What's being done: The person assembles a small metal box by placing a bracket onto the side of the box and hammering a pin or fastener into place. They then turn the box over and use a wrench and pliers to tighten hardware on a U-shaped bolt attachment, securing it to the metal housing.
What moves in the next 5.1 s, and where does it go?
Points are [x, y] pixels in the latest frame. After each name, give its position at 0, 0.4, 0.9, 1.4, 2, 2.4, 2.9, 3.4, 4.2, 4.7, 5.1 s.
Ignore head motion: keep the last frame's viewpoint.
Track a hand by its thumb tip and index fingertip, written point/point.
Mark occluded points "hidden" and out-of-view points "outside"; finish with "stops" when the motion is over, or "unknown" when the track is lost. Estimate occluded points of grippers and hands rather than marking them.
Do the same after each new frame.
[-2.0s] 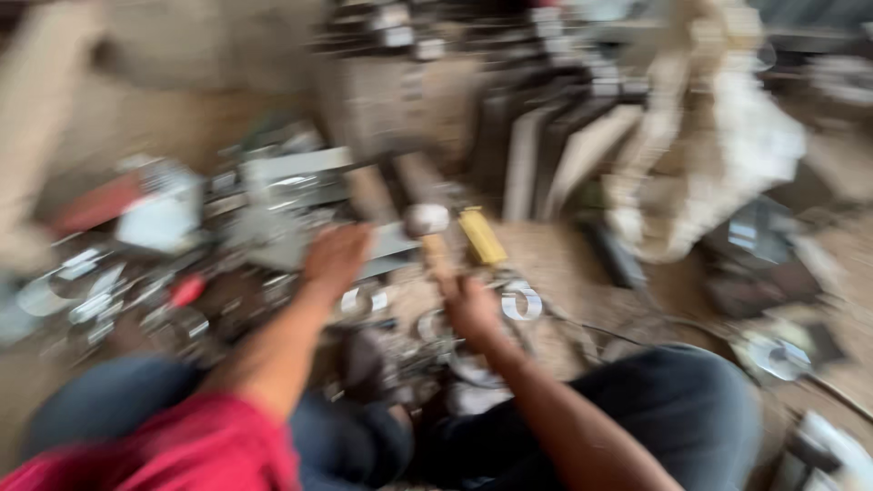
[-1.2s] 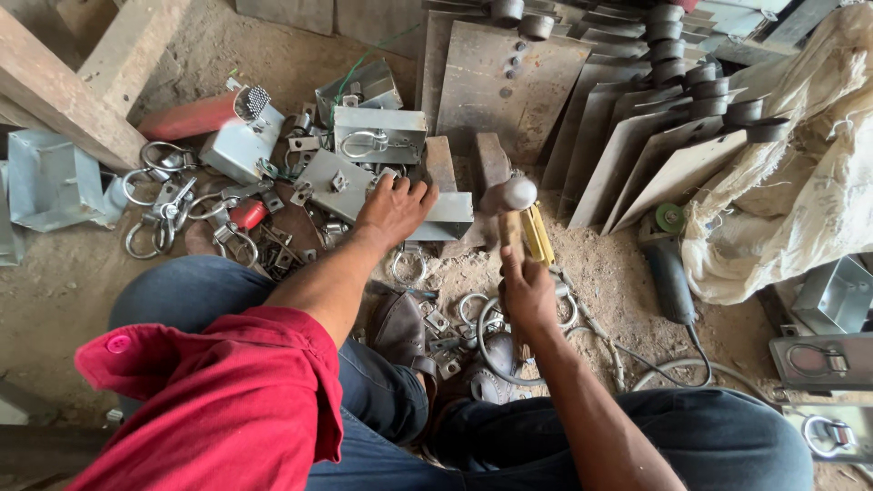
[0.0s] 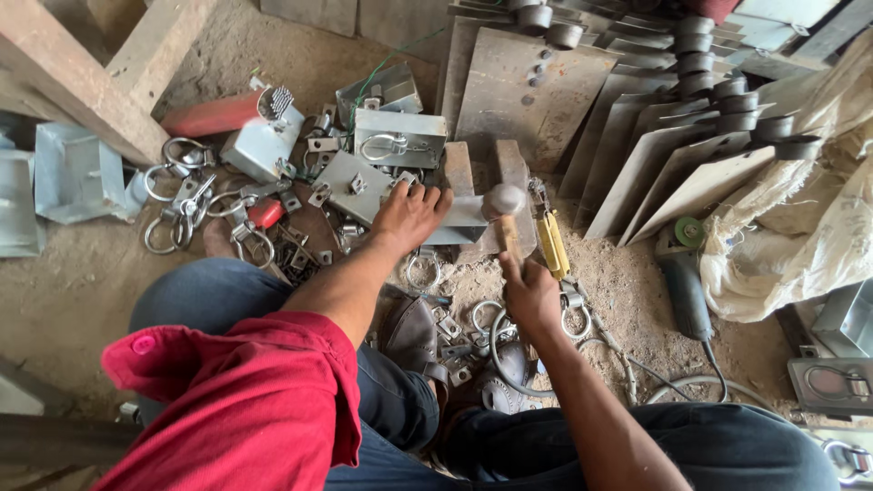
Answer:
wooden-handled hammer: [507, 232] [507, 231] [512, 221] [523, 226] [559, 252] [563, 272] [566, 281] [577, 221] [520, 238] [525, 229] [563, 231]
open galvanized metal box: [453, 220] [452, 222] [452, 221] [448, 222] [468, 274] [478, 275] [478, 259] [442, 238] [443, 238] [446, 241] [455, 244]
left hand: [423, 210]/[448, 187] [423, 213]/[448, 189] [424, 212]/[448, 189] [426, 209]/[440, 191] [446, 253]/[474, 246] [484, 288]/[491, 261] [489, 239]/[485, 237] [458, 221]/[454, 214] [460, 222]/[455, 214] [462, 226]/[455, 218] [476, 234]/[468, 225]
right hand: [511, 252]/[509, 283] [509, 246]/[508, 275] [510, 242]/[511, 273] [513, 250]/[515, 274] [538, 267]/[533, 276] [536, 277]/[536, 289] [561, 263]/[544, 289] [557, 242]/[547, 251] [509, 248]/[516, 276] [513, 241]/[517, 269] [549, 239]/[547, 266]

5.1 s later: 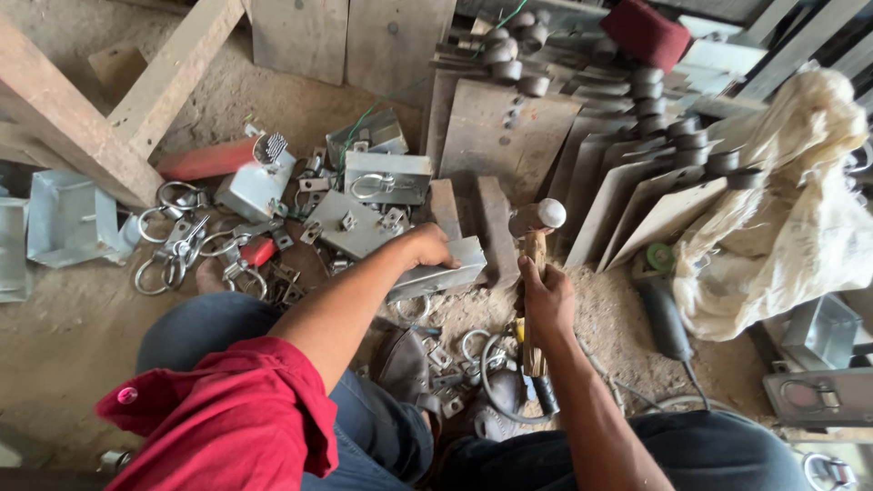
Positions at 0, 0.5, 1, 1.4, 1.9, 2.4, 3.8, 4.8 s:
wooden-handled hammer: [535, 252] [552, 258] [559, 243] [535, 235] [532, 236] [510, 246] [494, 251] [512, 239]
open galvanized metal box: [436, 270] [465, 225] [452, 214] [451, 213] [453, 212] [450, 211] [447, 215] [451, 220]
left hand: [456, 260]/[449, 252] [478, 248]/[464, 256] [470, 247]/[459, 250] [469, 246]/[462, 246] [469, 246]/[461, 249] [468, 247]/[463, 250] [465, 252]/[460, 259] [463, 254]/[455, 260]
right hand: [522, 260]/[522, 286] [539, 266]/[538, 286] [550, 248]/[537, 271] [524, 243]/[524, 271] [521, 245]/[520, 272] [503, 256]/[509, 280] [492, 266]/[503, 275] [502, 252]/[508, 259]

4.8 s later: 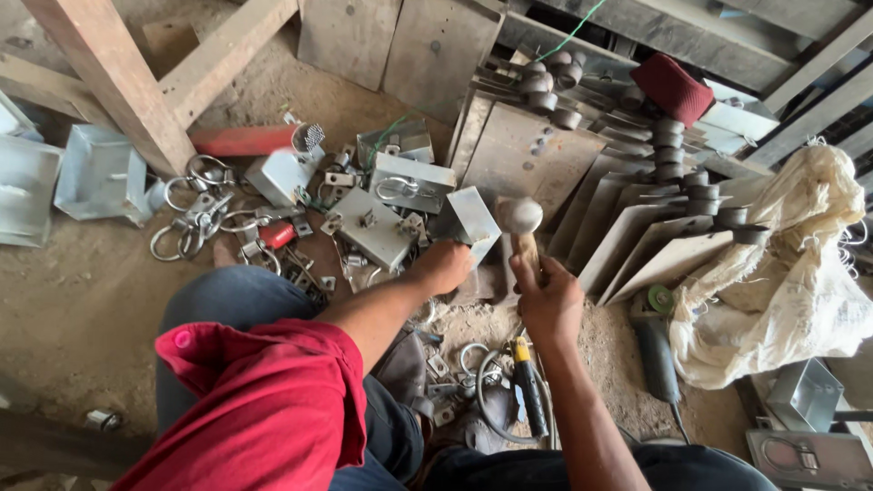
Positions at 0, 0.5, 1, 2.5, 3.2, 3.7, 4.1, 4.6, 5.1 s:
wooden-handled hammer: [525, 251] [521, 257] [541, 268] [516, 263] [509, 267] [520, 257] [511, 262] [493, 338] [445, 357]
open galvanized metal box: [464, 226] [463, 228] [440, 237] [448, 239] [446, 244] [448, 248] [448, 250] [453, 255] [477, 229]
left hand: [470, 261]/[462, 265] [468, 262]/[458, 265] [451, 221]/[442, 225] [458, 203]/[448, 215] [459, 206]/[453, 213] [463, 212]/[448, 224] [462, 214]/[445, 225] [481, 238]/[456, 238] [487, 251]/[486, 231]
right hand: [514, 262]/[518, 270] [516, 267]/[518, 281] [536, 276]/[528, 290] [510, 264]/[503, 271] [503, 264]/[497, 272] [509, 251]/[500, 264] [505, 257]/[496, 276] [485, 327]/[481, 338] [463, 370]/[446, 342]

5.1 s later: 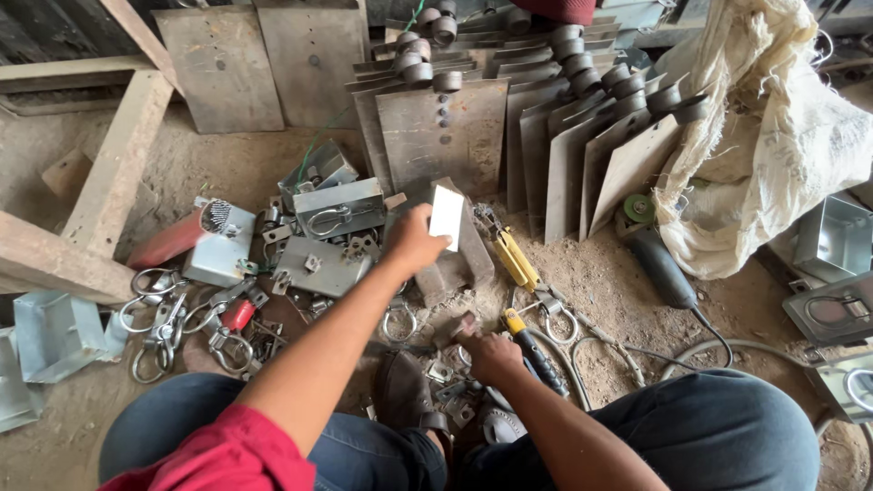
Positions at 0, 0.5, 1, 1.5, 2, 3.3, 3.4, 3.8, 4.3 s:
open galvanized metal box: [432, 222] [430, 240] [435, 239] [433, 234] [443, 230] stops
short steel punch: hidden hidden hidden hidden [417, 241] [383, 270] [381, 271] [393, 285] [452, 214]
left hand: [450, 240]/[442, 220] [482, 234]/[479, 228] [413, 269]/[419, 269] [420, 262]/[429, 253] [419, 272]/[427, 244] [382, 291]/[391, 268] [382, 291]/[390, 269] [388, 317]/[396, 285] [464, 233]/[454, 221]
right hand: [485, 359]/[460, 339] [473, 363]/[468, 352] [473, 362]/[471, 354] [472, 363]/[473, 354] [477, 359]/[473, 339] [426, 358]/[428, 348] [425, 361]/[428, 348] [412, 333]/[421, 319] [491, 269]/[498, 252]

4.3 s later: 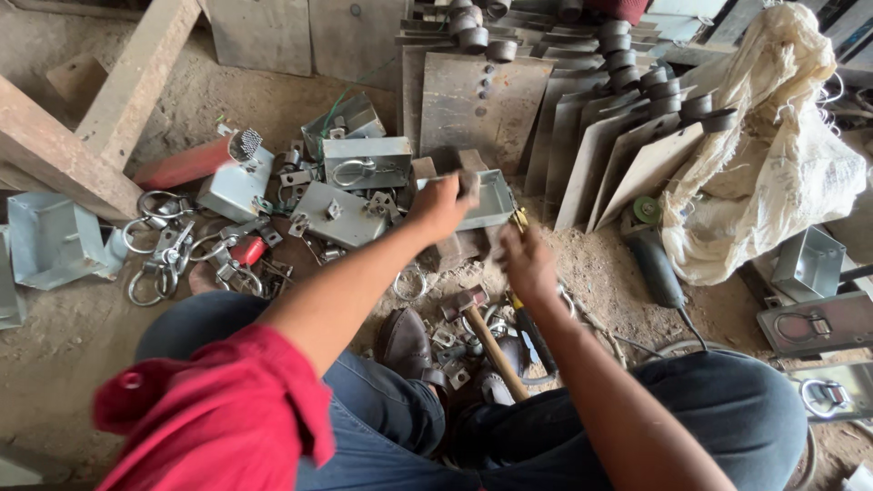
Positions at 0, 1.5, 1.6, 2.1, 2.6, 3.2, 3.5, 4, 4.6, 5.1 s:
wooden-handled hammer: [484, 336] hidden [679, 96] [495, 125] [598, 158] [542, 106] [541, 120] [554, 127] [474, 300] [461, 345]
short steel punch: [467, 187] [463, 185] [464, 185] [466, 191] [466, 191] [454, 190] [456, 191] [439, 158] [243, 254] hidden
left hand: [476, 206]/[467, 194] [472, 196]/[454, 201] [471, 196]/[455, 199] [469, 200]/[458, 187] [469, 200]/[458, 187] [464, 196]/[451, 194] [467, 197]/[453, 194] [457, 165]/[447, 164] [243, 280]/[237, 278] [165, 387]/[157, 387]
right hand: [500, 243]/[506, 229] [631, 170]/[625, 166] [613, 163]/[607, 162] [525, 165]/[518, 196] [548, 178]/[543, 203] [559, 148]/[548, 177] [549, 161]/[544, 189] [547, 167]/[546, 188] [462, 308]/[495, 311] [469, 350]/[477, 336]

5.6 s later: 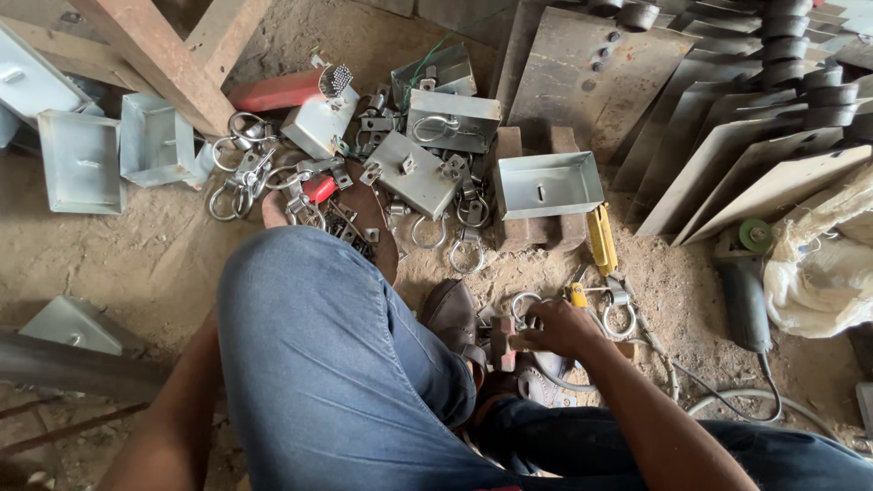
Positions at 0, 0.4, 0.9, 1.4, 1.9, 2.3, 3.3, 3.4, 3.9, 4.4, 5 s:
wooden-handled hammer: [537, 344] [546, 365] stops
steel ring latch with flat bracket: [467, 252] [467, 252] [469, 245] [479, 235] [540, 231] [536, 225] [556, 200] [574, 213] [570, 201] [572, 192] [544, 187]
black and yellow welding electrode holder: [580, 303] [580, 303] [580, 303] [580, 303] [580, 303] [580, 303] [580, 303] [580, 303] [600, 335] [667, 336] [646, 338]
left hand: [262, 299]/[254, 295] [223, 261]/[217, 254] [365, 160]/[373, 146] [405, 194]/[406, 187] [575, 221]/[563, 188] [546, 197]/[551, 231] [547, 165]/[555, 174] [571, 170]/[576, 185] [573, 152]/[572, 167] [576, 143]/[575, 152] [542, 138]/[544, 148]
right hand: [520, 335]/[530, 322] [477, 286]/[483, 274] [454, 269]/[465, 267] [468, 260]/[480, 262] [582, 213]/[582, 200] [606, 205]/[613, 180] [621, 299]/[624, 287] [617, 317]/[622, 306] [575, 360]/[584, 345] [637, 355]/[646, 351] [625, 322]/[631, 322]

